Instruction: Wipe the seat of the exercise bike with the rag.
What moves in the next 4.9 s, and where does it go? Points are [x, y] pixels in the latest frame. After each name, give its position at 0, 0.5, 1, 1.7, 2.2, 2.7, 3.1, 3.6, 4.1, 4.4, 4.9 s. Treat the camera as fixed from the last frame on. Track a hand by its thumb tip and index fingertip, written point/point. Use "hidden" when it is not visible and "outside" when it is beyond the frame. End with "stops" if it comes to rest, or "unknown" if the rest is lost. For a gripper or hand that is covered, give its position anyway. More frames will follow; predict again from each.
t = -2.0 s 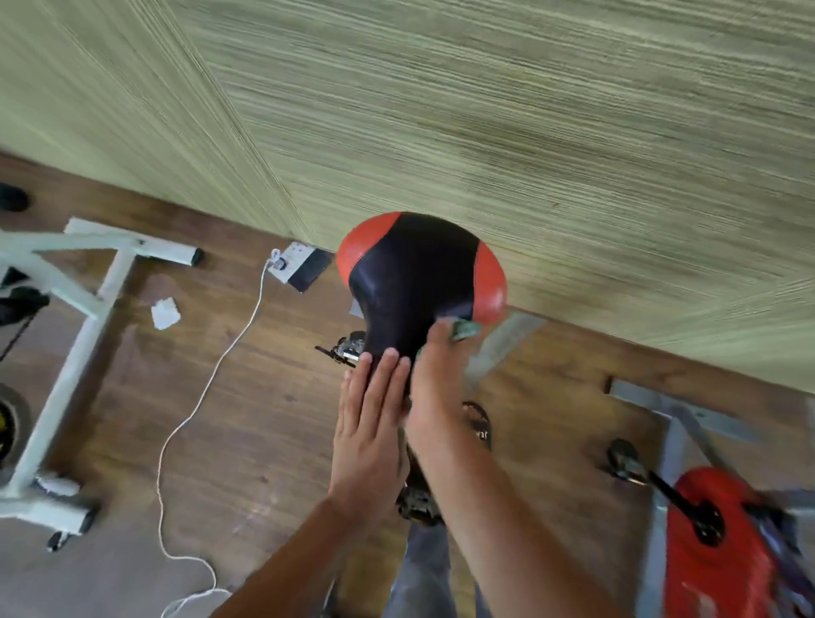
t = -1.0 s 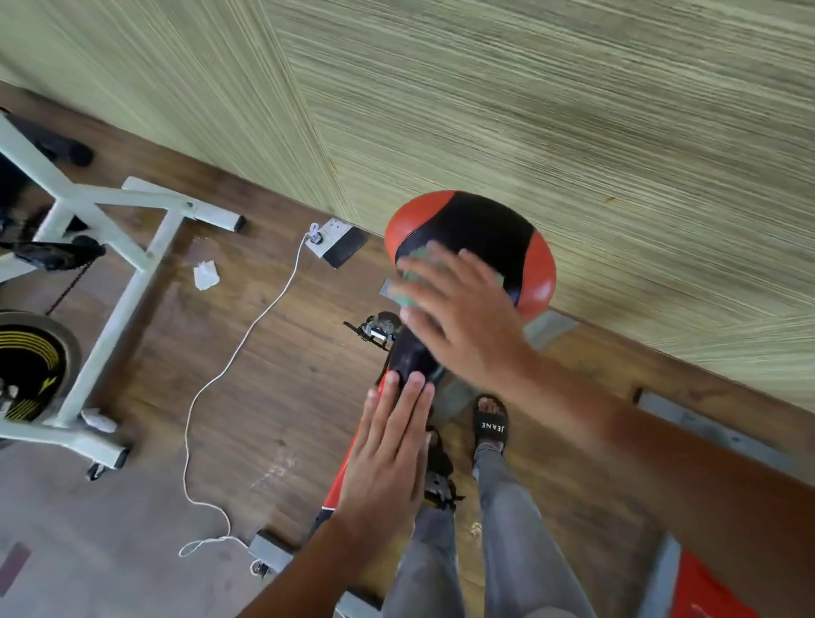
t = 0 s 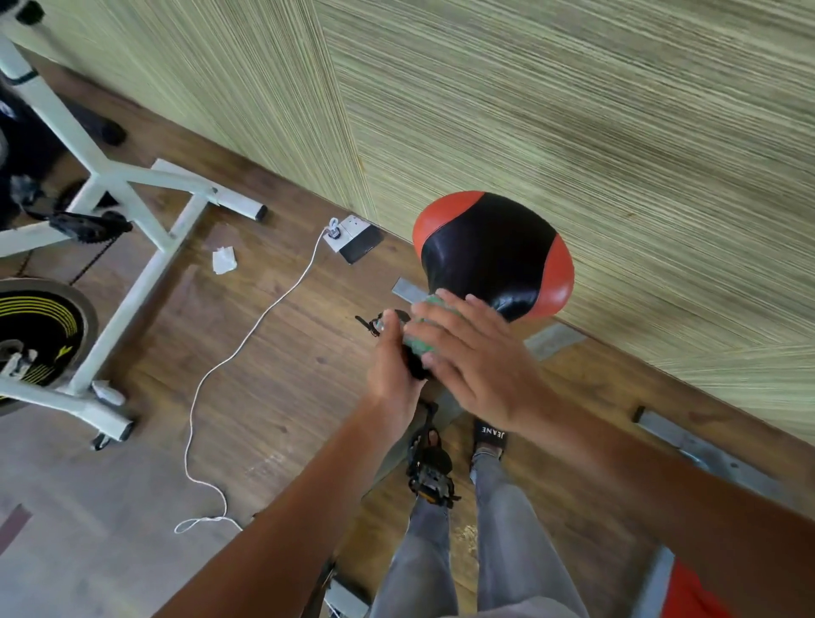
green checkered rag: [424, 325] [434, 254] [442, 196] [488, 295] [536, 280] [433, 188] [430, 305] [411, 353] [372, 377] outside hidden
left hand: [392, 308]/[439, 314] [452, 382]/[478, 326] [451, 378]/[475, 321] [451, 401]/[460, 340] [476, 368]/[459, 318] [478, 369]/[461, 317] [481, 383]/[467, 323] [437, 397]/[387, 376] [367, 532]/[302, 493] outside unknown
right hand: [429, 353]/[410, 323] [417, 276]/[426, 291] [441, 178]/[440, 196] [478, 316]/[481, 274] [541, 284]/[548, 247] [424, 182]/[434, 190] [419, 314]/[422, 318] [406, 362]/[395, 328] [376, 401]/[350, 373] outside unknown

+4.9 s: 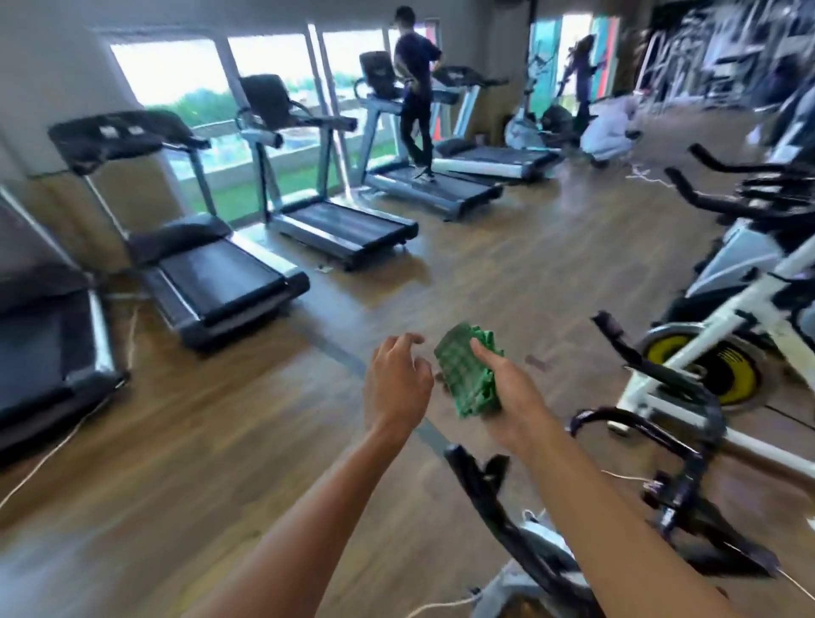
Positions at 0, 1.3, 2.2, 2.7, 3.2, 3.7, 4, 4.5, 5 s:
green checkered rag: [467, 370] [434, 240] [636, 246] [779, 271] outside outside outside outside outside
left hand: [416, 355]/[422, 336] [411, 226]/[420, 222] [620, 224]/[629, 224] [780, 243]/[790, 248] outside outside outside outside outside
right hand: [467, 344]/[449, 354] [429, 235]/[427, 235] [636, 240]/[638, 237] [788, 260]/[788, 265] outside outside outside outside outside

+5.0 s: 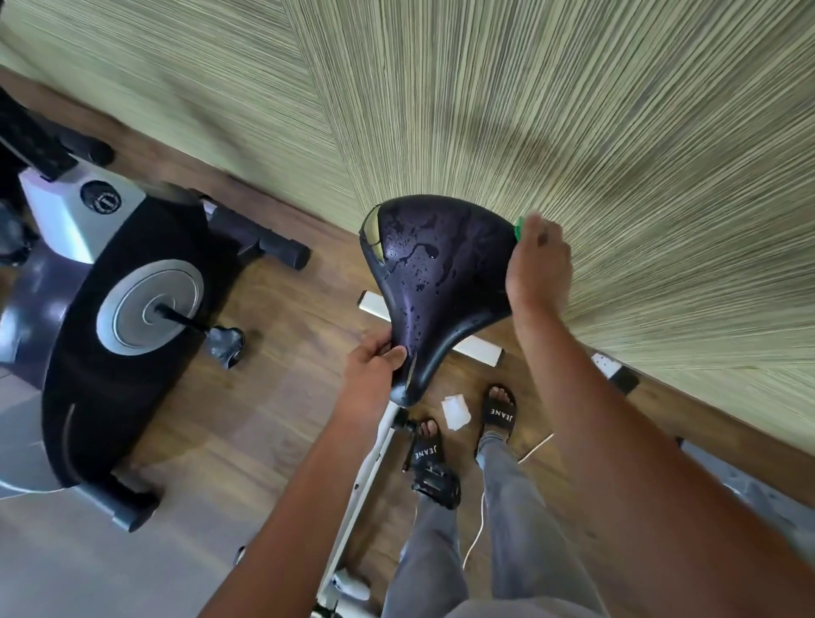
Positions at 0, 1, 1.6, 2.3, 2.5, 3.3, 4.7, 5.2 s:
green checkered rag: [518, 229] [375, 259] [392, 173] [533, 349] [537, 360] [428, 380] [524, 231] [541, 281]
left hand: [401, 360]/[412, 336] [426, 439]/[428, 381] [408, 389]/[398, 346] [523, 347]/[531, 354] [483, 377]/[491, 357] [390, 369]/[408, 351] [510, 308]/[474, 287] [499, 329]/[473, 310]
right hand: [543, 214]/[533, 225] [368, 331]/[381, 320] [357, 143]/[365, 147] [528, 310]/[485, 325] [520, 345]/[497, 331] [429, 393]/[410, 373] [529, 223]/[511, 216] [539, 291]/[522, 268]

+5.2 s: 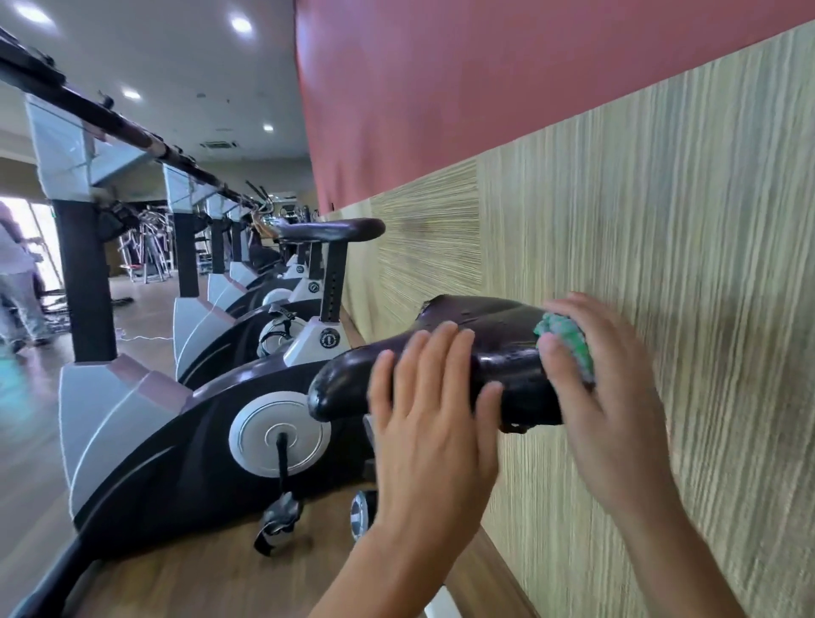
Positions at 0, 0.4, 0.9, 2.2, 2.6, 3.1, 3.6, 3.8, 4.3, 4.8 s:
green checkered rag: [567, 342] [317, 361] [355, 378] [423, 311] [398, 336] [410, 327] [429, 316] [421, 321] [438, 306] [461, 327]
left hand: [483, 382]/[459, 336] [288, 385]/[305, 368] [376, 396]/[349, 339] [417, 312]/[445, 294] [385, 340]/[430, 304] [361, 312]/[385, 304] [353, 324]/[360, 359] [347, 331]/[355, 367] [357, 333]/[363, 358] [389, 412]/[419, 349]
right hand: [553, 339]/[540, 312] [316, 378]/[321, 333] [382, 339]/[372, 293] [420, 312]/[431, 330] [451, 296]/[438, 287] [437, 295]/[432, 318] [426, 307]/[421, 295] [410, 309]/[410, 298] [423, 303]/[438, 306] [450, 340]/[453, 321]

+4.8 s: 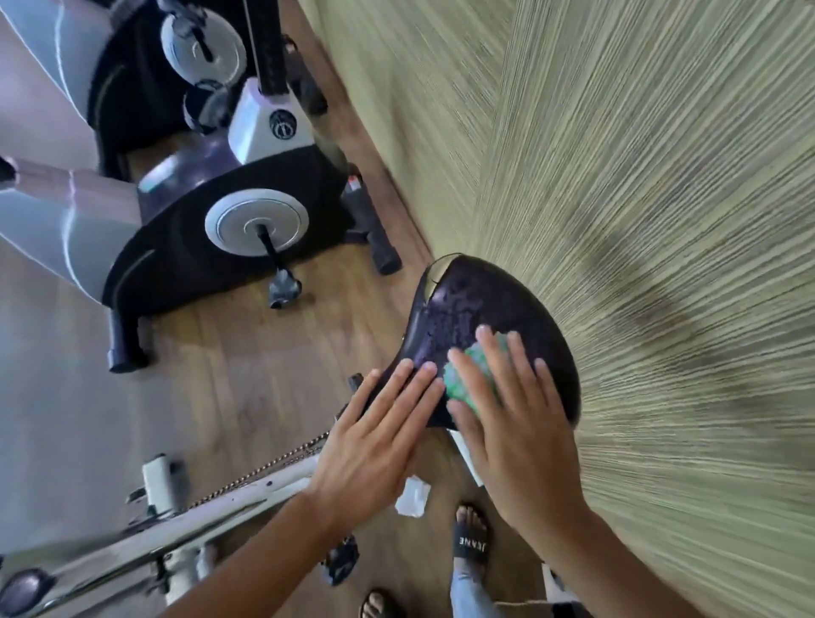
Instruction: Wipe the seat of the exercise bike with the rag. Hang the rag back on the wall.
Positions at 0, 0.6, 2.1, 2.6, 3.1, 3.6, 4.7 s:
green checkered rag: [472, 370] [410, 287] [380, 471] [144, 313] hidden hidden hidden
left hand: [406, 430]/[430, 377] [399, 440]/[437, 402] [400, 371]/[426, 361] outside/[27, 268] unknown
right hand: [462, 396]/[464, 349] [405, 282]/[408, 286] [389, 435]/[395, 437] [96, 223]/[118, 235] unknown

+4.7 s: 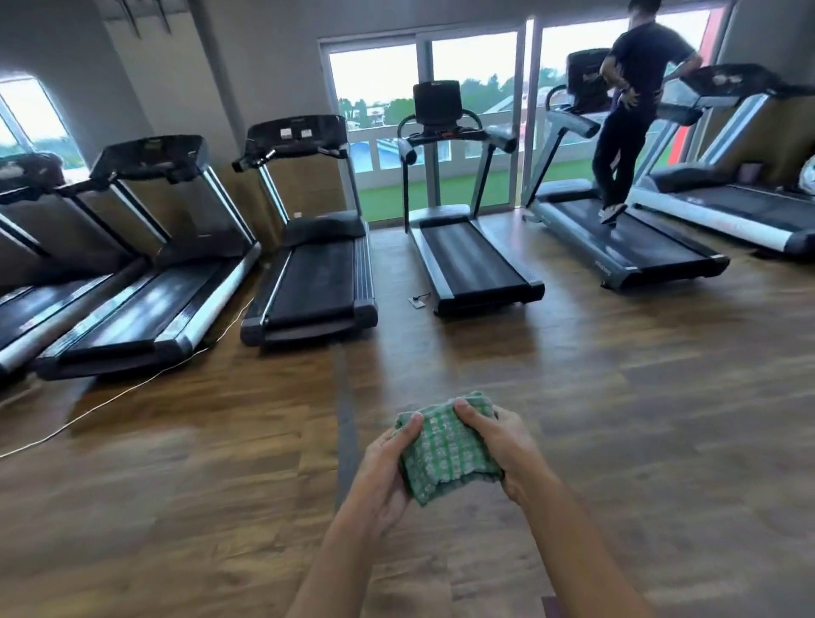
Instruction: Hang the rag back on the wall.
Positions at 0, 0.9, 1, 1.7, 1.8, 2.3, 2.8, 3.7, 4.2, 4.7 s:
green checkered rag: [448, 447] [490, 368] [498, 366] [724, 322] [758, 321] outside outside outside outside hidden
left hand: [430, 425]/[436, 428] [516, 320]/[534, 320] [540, 312]/[559, 311] [712, 253]/[725, 243] [741, 252]/[754, 244] outside outside unknown
right hand: [451, 407]/[451, 416] [523, 342]/[534, 326] [541, 321]/[553, 316] [771, 372]/[761, 359] outside outside outside unknown

